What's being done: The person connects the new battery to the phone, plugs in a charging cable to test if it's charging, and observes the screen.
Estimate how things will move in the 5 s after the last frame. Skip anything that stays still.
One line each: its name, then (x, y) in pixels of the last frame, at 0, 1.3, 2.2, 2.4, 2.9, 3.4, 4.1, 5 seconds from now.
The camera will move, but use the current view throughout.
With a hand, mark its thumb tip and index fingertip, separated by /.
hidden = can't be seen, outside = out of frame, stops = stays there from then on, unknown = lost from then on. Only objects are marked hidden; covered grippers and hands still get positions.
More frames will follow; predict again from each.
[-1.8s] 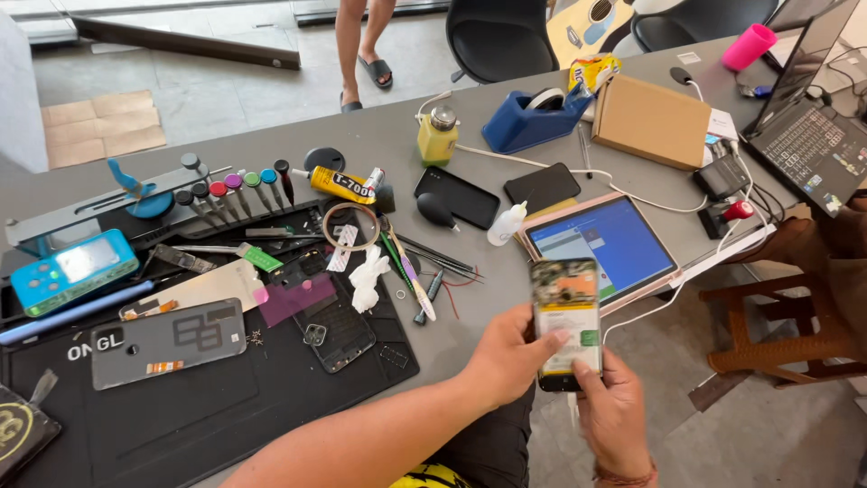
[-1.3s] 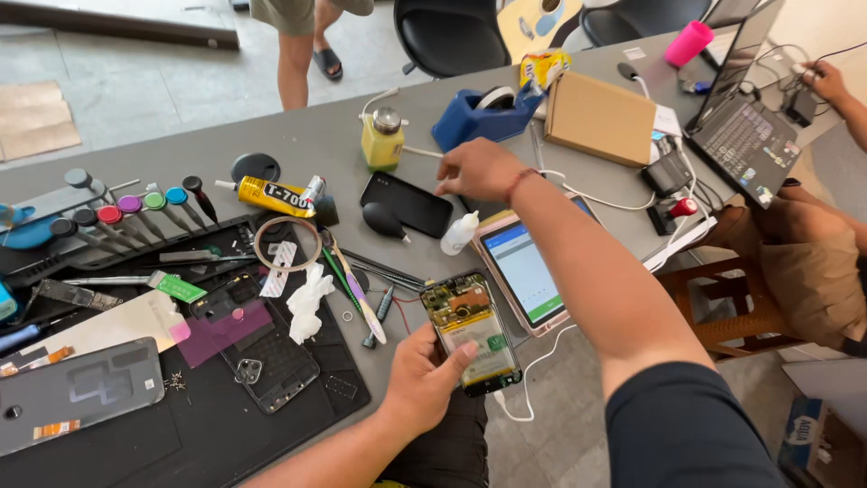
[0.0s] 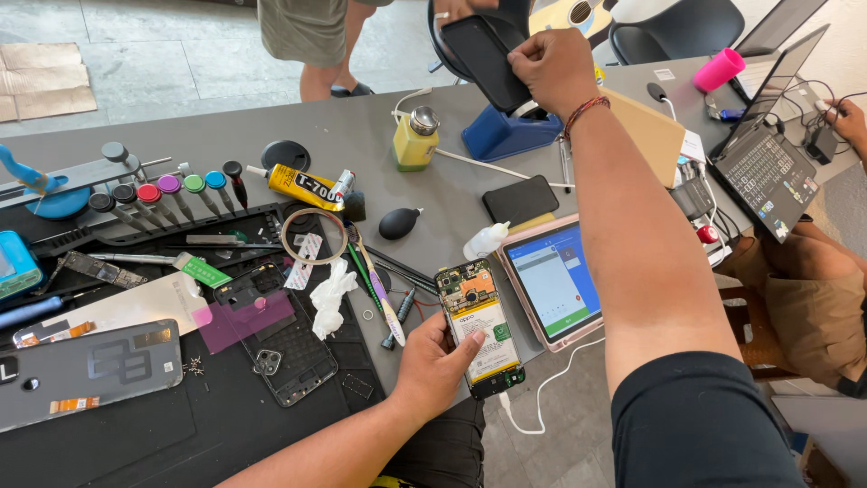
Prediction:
opened smartphone with exposed battery: (480, 328) (454, 284) (403, 251) (416, 302) (376, 450) outside outside outside
white charging cable: (540, 390) (577, 367) (569, 369) (526, 330) (505, 313) stops
left hand: (484, 342)/(483, 328) (455, 307)/(446, 292) (409, 269)/(397, 251) (419, 319)/(416, 302) (374, 471)/(378, 450) outside outside outside
right hand: (513, 62)/(512, 73) (498, 363)/(502, 356) (489, 299)/(485, 276) (442, 283)/(445, 273) (443, 441)/(447, 425) outside outside outside

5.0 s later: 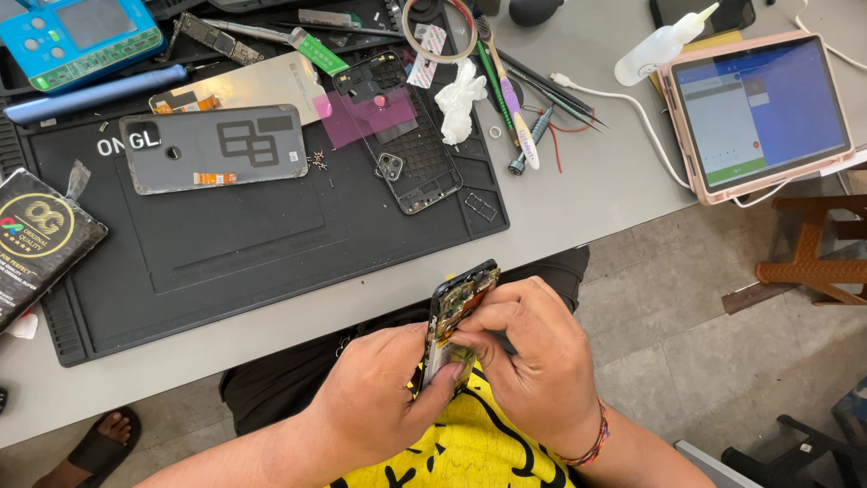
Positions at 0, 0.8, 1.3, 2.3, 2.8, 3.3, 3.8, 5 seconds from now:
left hand: (454, 370)/(447, 366) (450, 375)/(429, 382) (449, 382)/(429, 382) (448, 378)/(435, 376) (449, 377)/(431, 376) (450, 379)/(422, 383) (447, 346)/(451, 320) (437, 350)/(422, 350)
right hand: (461, 332)/(465, 335) (458, 393)/(464, 378) (457, 394)/(461, 376) (462, 387)/(461, 371) (493, 373)/(502, 380) (491, 367)/(485, 364) (467, 383)/(462, 342) (460, 345)/(461, 324)

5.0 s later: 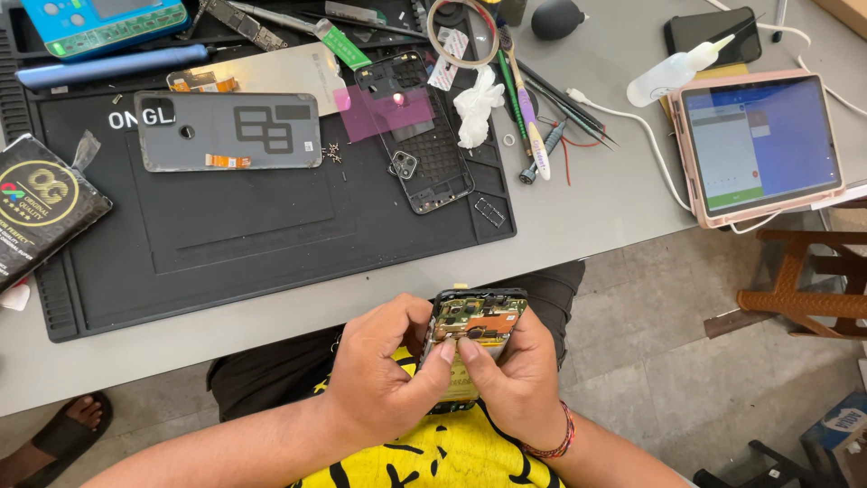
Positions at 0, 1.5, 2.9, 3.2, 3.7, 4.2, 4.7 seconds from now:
opened smartphone with exposed battery: (467, 342) (492, 234) (818, 132) (780, 135) (787, 126) (803, 124) (866, 108)
white charging cable: (661, 163) (661, 163) outside (859, 263) (839, 245) (829, 245) (829, 247)
left hand: (446, 350)/(431, 349) (470, 244)/(478, 175) (822, 102)/(858, 74) (771, 93)/(824, 80) (776, 88)/(828, 76) (792, 91)/(840, 70) (854, 98)/outside
right hand: (468, 347)/(468, 326) (588, 276)/(580, 235) (831, 341)/(778, 320) (836, 288)/(799, 295) (814, 258)/(789, 270) (800, 259)/(778, 275) (803, 265)/(775, 271)

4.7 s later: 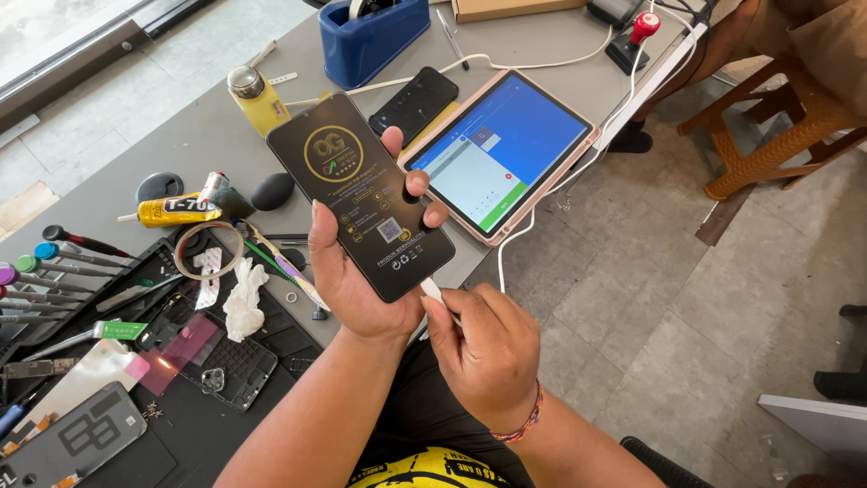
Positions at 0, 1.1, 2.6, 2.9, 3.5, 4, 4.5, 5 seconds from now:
opened smartphone with exposed battery: (360, 197) (386, 159) (367, 152) (373, 153) (379, 155) stops
white charging cable: (503, 247) (462, 271) stops
left hand: (321, 213)/(352, 147) (342, 180)/(423, 117) (322, 168)/(409, 116) (328, 168)/(409, 111) (334, 173)/(423, 119) (337, 174)/(420, 121) (334, 175)/(428, 126) (337, 176)/(431, 130)
right hand: (436, 308)/(442, 314) (458, 333)/(464, 337) (477, 334)/(480, 338) (478, 333)/(482, 339) (478, 333)/(482, 338) (498, 339)/(502, 346) (503, 343)/(512, 360) (503, 341)/(512, 359)

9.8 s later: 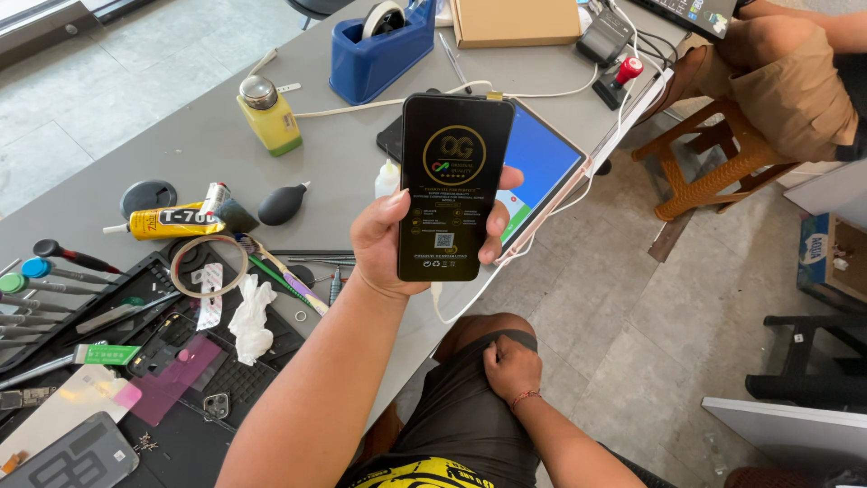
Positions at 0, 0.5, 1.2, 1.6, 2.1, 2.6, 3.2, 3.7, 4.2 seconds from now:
opened smartphone with exposed battery: (451, 187) (444, 187) (445, 184) (428, 171) (418, 166) (388, 167) (394, 171) (354, 160) (223, 391)
white charging cable: (480, 293) (480, 293) (480, 293) (480, 293) (535, 247) (521, 241) (514, 246) (505, 265) (470, 265)
left hand: (408, 205)/(490, 163) (403, 206)/(483, 154) (404, 202)/(483, 154) (393, 190)/(457, 126) (394, 185)/(409, 117) (372, 203)/(337, 138) (375, 198)/(356, 133) (323, 190)/(324, 103) (175, 432)/(171, 310)
right hand: (494, 353)/(502, 368) (449, 339)/(461, 348) (458, 335)/(467, 345) (469, 323)/(475, 344) (467, 291)/(466, 267) (460, 276)/(461, 275) (460, 281)/(465, 271) (440, 303)/(437, 280) (335, 257)/(351, 240)

